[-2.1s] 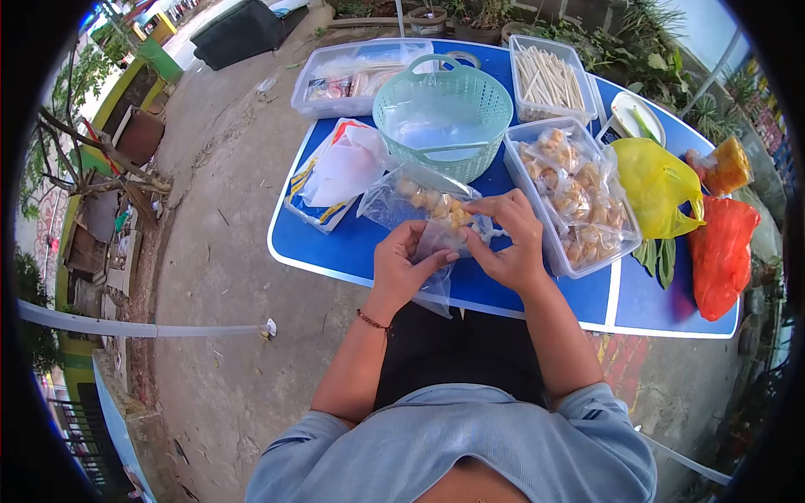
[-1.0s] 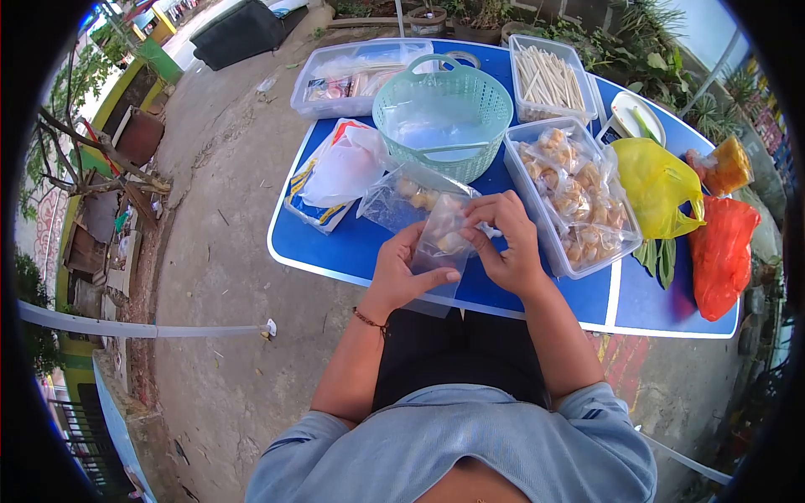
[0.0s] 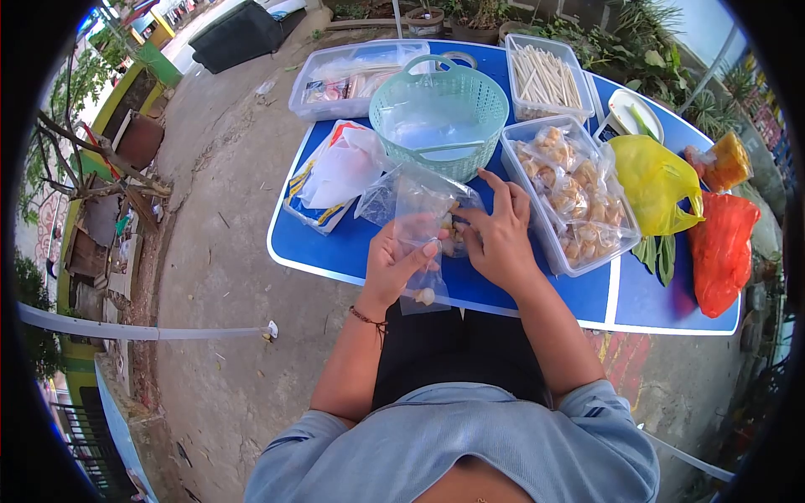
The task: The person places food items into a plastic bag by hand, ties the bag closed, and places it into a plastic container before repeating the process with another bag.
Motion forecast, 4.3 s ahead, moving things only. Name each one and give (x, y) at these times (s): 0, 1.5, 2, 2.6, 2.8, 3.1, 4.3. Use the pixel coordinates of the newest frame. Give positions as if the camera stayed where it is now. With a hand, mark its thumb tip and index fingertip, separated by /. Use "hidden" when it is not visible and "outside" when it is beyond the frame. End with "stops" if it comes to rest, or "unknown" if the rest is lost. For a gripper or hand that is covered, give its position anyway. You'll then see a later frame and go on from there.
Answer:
pale fried snack piece: (425, 297) (428, 301) (430, 307) stops
golden fried snack piece: hidden (470, 211) (433, 250) (428, 292) stops
left hand: (434, 246)/(429, 216) (449, 261)/(441, 228) (454, 268)/(447, 233) (448, 261)/(444, 234) (437, 244)/(434, 225) (438, 243)/(435, 224) (442, 246)/(441, 230)
right hand: (473, 229)/(463, 211) (483, 224)/(480, 205) (472, 227)/(474, 224) (465, 226)/(464, 214) (480, 217)/(474, 203) (469, 229)/(463, 201) (480, 210)/(488, 192)

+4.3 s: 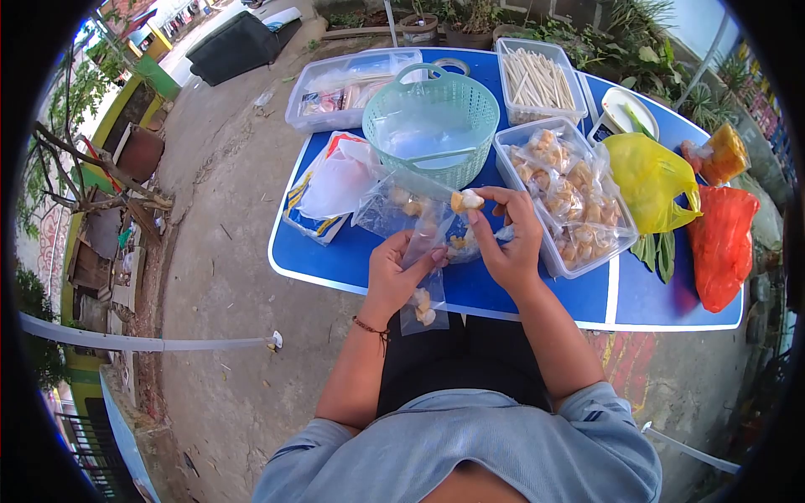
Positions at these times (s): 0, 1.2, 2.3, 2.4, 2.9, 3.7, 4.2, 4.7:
golden fried snack piece: (467, 200) (457, 221) hidden hidden hidden (453, 221) (439, 250) (434, 287)
left hand: (439, 252)/(438, 237) (433, 244)/(432, 230) (428, 244)/(427, 228) (428, 242)/(425, 226) (426, 242)/(424, 227) (445, 257)/(436, 236) stops
right hand: (475, 216)/(482, 197) (467, 212)/(473, 215) (455, 255)/(459, 244) (453, 254)/(456, 241) (446, 261)/(448, 248) (473, 225)/(459, 203) (466, 234)/(460, 222) (478, 219)/(479, 210)

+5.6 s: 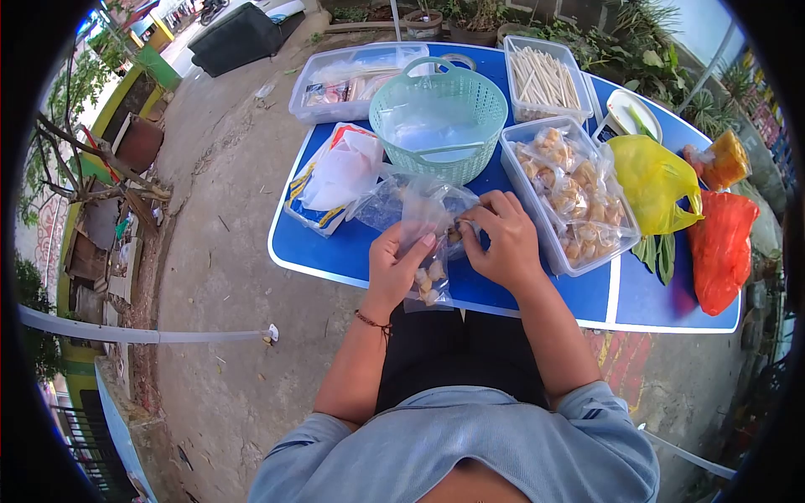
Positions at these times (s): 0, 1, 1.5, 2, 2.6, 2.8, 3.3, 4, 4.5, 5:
small clear plastic bag: (425, 246) (434, 258) (435, 255) (438, 262) (438, 226) (449, 220) (456, 219) (473, 225) stops
golden fried snack piece: (435, 270) (438, 283) (439, 284) (444, 294) hidden hidden hidden hidden hidden hidden
round fried snack piece: (460, 228) (485, 206) (439, 234) (439, 277) hidden hidden hidden hidden hidden hidden
left hand: (430, 238)/(432, 225) (446, 252)/(440, 233) (444, 252)/(442, 232) (445, 258)/(448, 240) (433, 225)/(431, 214) (436, 222)/(424, 187) (462, 252)/(451, 220) (454, 243)/(445, 221) (450, 234)/(444, 227) (437, 230)/(439, 226)
right hand: (470, 228)/(471, 217) (494, 220)/(495, 200) (473, 230)/(469, 209) (470, 223)/(470, 213) (464, 220)/(466, 211) (456, 236)/(456, 230) (468, 219)/(468, 209) (477, 215)/(480, 209) (481, 208)/(481, 203) (476, 208)/(474, 207)

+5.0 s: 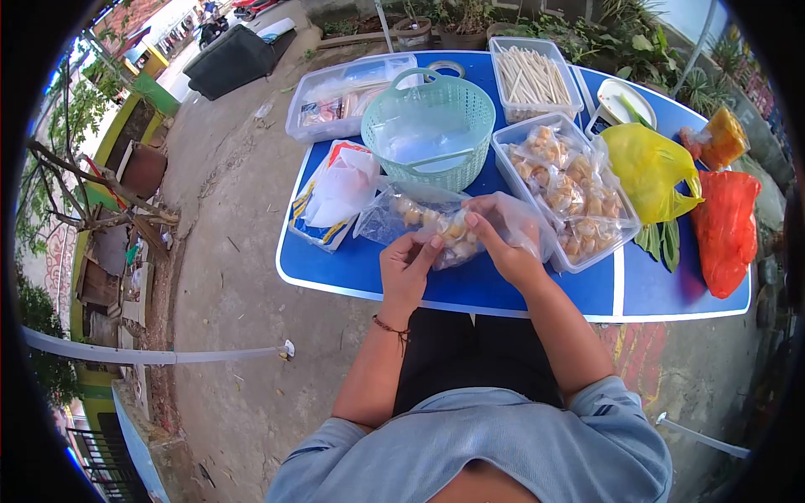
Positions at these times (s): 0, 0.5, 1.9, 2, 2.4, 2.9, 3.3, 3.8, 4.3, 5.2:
small clear plastic bag: (468, 231) (468, 230) (476, 244) (471, 255) (456, 251) (464, 241) (469, 241) (467, 241) (451, 233) (468, 239)
left hand: (436, 238)/(438, 234) (433, 234)/(436, 230) (441, 254)/(434, 225) (448, 263)/(443, 232) (462, 271)/(461, 241) (468, 275)/(465, 255) (471, 279)/(470, 254) (474, 276)/(471, 261) (462, 267)/(459, 250) (457, 260)/(463, 246)
right hand: (471, 214)/(470, 212) (471, 210)/(468, 207) (473, 244)/(477, 216) (471, 251)/(471, 221) (463, 240)/(458, 232) (495, 199)/(492, 199) (518, 194)/(511, 189) (498, 201)/(488, 193) (463, 229)/(457, 227) (469, 226)/(465, 223)

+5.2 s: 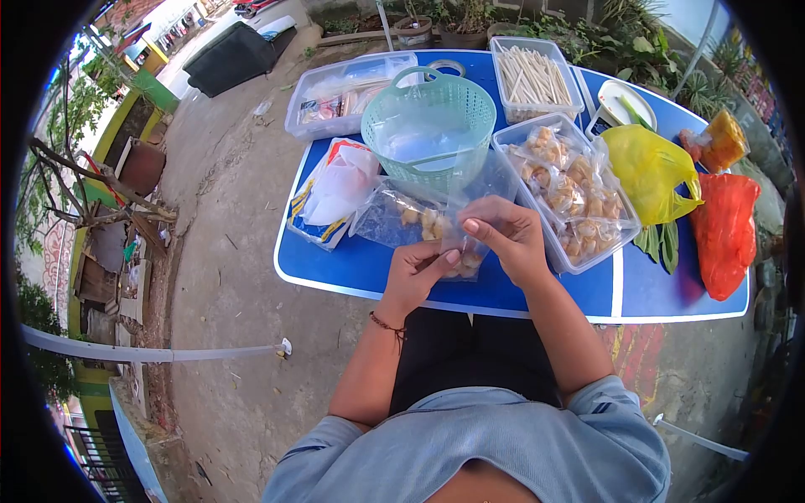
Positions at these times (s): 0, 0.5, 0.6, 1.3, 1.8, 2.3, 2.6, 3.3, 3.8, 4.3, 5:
small clear plastic bag: (468, 239) (445, 235) (428, 229) (458, 232) (453, 257) (450, 316) (454, 316) (468, 317) (474, 320) (451, 273) (496, 284)
left hand: (456, 260)/(462, 246) (423, 247)/(439, 244) (406, 239)/(427, 233) (446, 254)/(447, 246) (467, 277)/(482, 271) (457, 320)/(455, 326) (468, 326)/(467, 335) (470, 312)/(462, 320) (457, 323)/(453, 317) (430, 288)/(426, 276) (472, 268)/(474, 264)
right hand: (469, 225)/(465, 222) (500, 206)/(477, 213) (502, 204)/(477, 214) (485, 219)/(476, 220) (467, 230)/(469, 209) (462, 322)/(439, 284) (473, 333)/(459, 296) (487, 316)/(472, 288) (500, 331)/(512, 328) (445, 338)/(438, 323) (489, 281)/(484, 268)

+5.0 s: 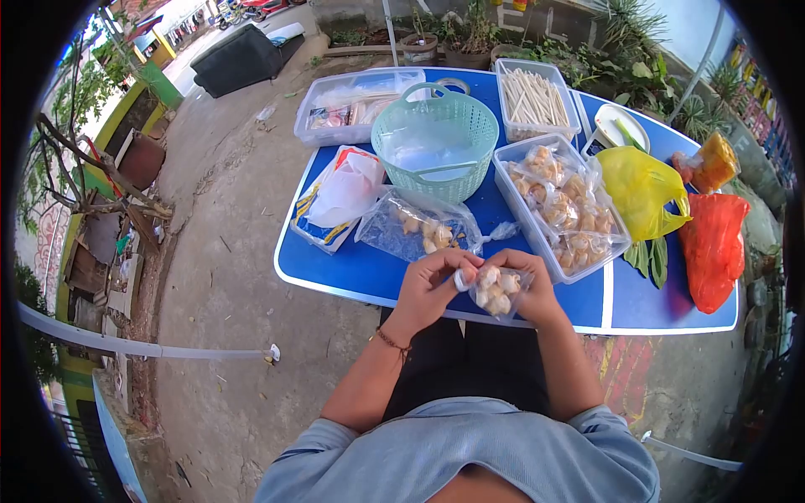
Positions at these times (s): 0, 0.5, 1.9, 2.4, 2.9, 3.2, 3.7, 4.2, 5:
small clear plastic bag: (493, 290) (484, 306) (472, 284) (482, 284) (477, 295) (468, 312) (469, 304) stops
left hand: (472, 273)/(474, 271) (469, 280)/(467, 274) (476, 277)/(470, 275) (482, 283)/(478, 273) (477, 286)/(477, 280) (473, 294)/(475, 290) (467, 282)/(463, 272) (471, 285)/(477, 270) (476, 286)/(479, 276)
right hand: (486, 289)/(482, 275) (487, 291)/(481, 284) (477, 290)/(487, 278) (490, 287)/(495, 277) (492, 279)/(494, 271) (485, 290)/(482, 285) (484, 284)/(478, 276) (486, 278)/(484, 272) (501, 264)/(500, 261)

